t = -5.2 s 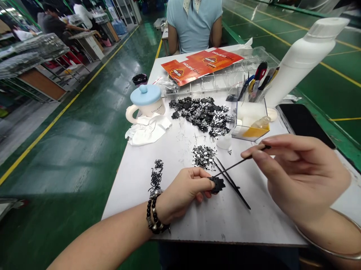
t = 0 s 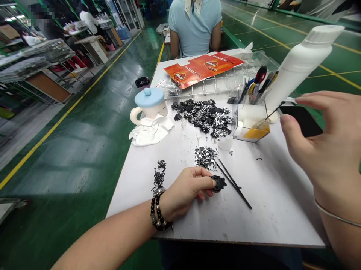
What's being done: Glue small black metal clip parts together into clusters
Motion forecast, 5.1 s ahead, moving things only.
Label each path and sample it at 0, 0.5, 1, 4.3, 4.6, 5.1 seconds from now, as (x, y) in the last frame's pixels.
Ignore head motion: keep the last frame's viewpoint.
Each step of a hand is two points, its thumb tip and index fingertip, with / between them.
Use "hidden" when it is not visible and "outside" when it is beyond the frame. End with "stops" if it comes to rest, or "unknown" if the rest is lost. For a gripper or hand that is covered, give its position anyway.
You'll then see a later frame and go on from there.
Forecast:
black and silver clip cluster: hidden hidden hidden hidden (182, 114) (231, 186)
left hand: (217, 185)/(213, 181) (217, 184)/(213, 181) (218, 185)/(212, 179) (187, 117)/(185, 111) (190, 115)/(187, 110) (224, 191)/(225, 179)
right hand: (280, 120)/(295, 105) (223, 188)/(215, 169) (226, 186)/(225, 168) unknown

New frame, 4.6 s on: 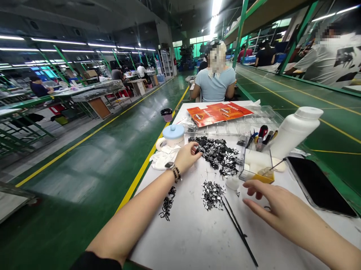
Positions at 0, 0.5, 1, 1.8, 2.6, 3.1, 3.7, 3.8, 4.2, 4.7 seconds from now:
small white glue bottle: (232, 183) (232, 183) (232, 183) (273, 184) (276, 219) (275, 220) (275, 221) (276, 219) (275, 219) (270, 188)
black and silver clip cluster: (198, 149) (232, 222) (226, 211) (229, 219) (230, 222) stops
left hand: (205, 152)/(203, 146) (226, 226)/(228, 215) (228, 222)/(233, 204) (239, 235)/(235, 214) (237, 236)/(231, 216) stops
right hand: (245, 199)/(243, 191) (233, 189)/(241, 182) (233, 185)/(240, 186) (277, 177)/(276, 190) (269, 223)/(268, 215) (269, 222)/(269, 215) (270, 222)/(264, 215) (273, 222)/(269, 217) (271, 221)/(268, 216) (267, 189)/(274, 191)

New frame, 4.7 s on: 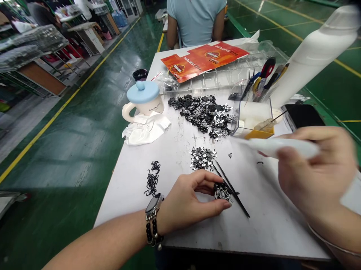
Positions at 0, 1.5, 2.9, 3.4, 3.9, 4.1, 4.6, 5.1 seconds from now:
small white glue bottle: (279, 148) (224, 141) stops
black and silver clip cluster: (222, 192) (220, 194) (219, 186) (218, 182) (214, 179) (216, 181) stops
small black clip part: hidden hidden hidden hidden (266, 193) (237, 177) (223, 179) hidden
left hand: (231, 206)/(224, 185) (227, 214)/(222, 185) (223, 202)/(221, 175) (219, 195)/(217, 170) (219, 190)/(218, 168) (221, 194)/(222, 169) (223, 196)/(218, 170) (224, 195)/(219, 173)
right hand: (274, 150)/(282, 149) (228, 172)/(224, 174) unknown

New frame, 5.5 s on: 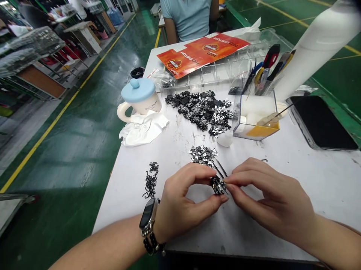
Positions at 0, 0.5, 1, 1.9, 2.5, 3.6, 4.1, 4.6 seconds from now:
black and silver clip cluster: (218, 185) (219, 186) (221, 188) (223, 191) (222, 190) (219, 187) (218, 186) (214, 174)
left hand: (225, 198)/(221, 177) (225, 197)/(221, 177) (226, 199)/(222, 179) (229, 207)/(224, 181) (228, 208)/(222, 181) (224, 203)/(217, 178) (226, 201)/(215, 179) (218, 185)/(216, 162)
right hand: (231, 185)/(226, 186) (231, 188)/(227, 188) (230, 191)/(226, 188) (226, 187)/(228, 194) (226, 188)/(224, 189) (225, 188)/(223, 192) (231, 187)/(227, 195) (236, 195)/(222, 183)

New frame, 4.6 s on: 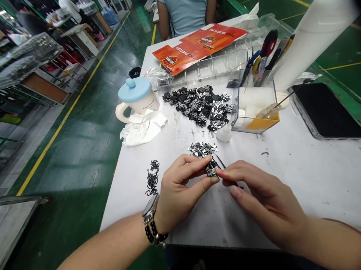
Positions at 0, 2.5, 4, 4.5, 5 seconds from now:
black and silver clip cluster: (212, 170) (212, 176) (207, 178) (209, 177) (216, 179)
left hand: (216, 180)/(213, 157) (204, 184)/(206, 164) (204, 186)/(198, 151) (205, 186)/(198, 148) (214, 183)/(199, 147)

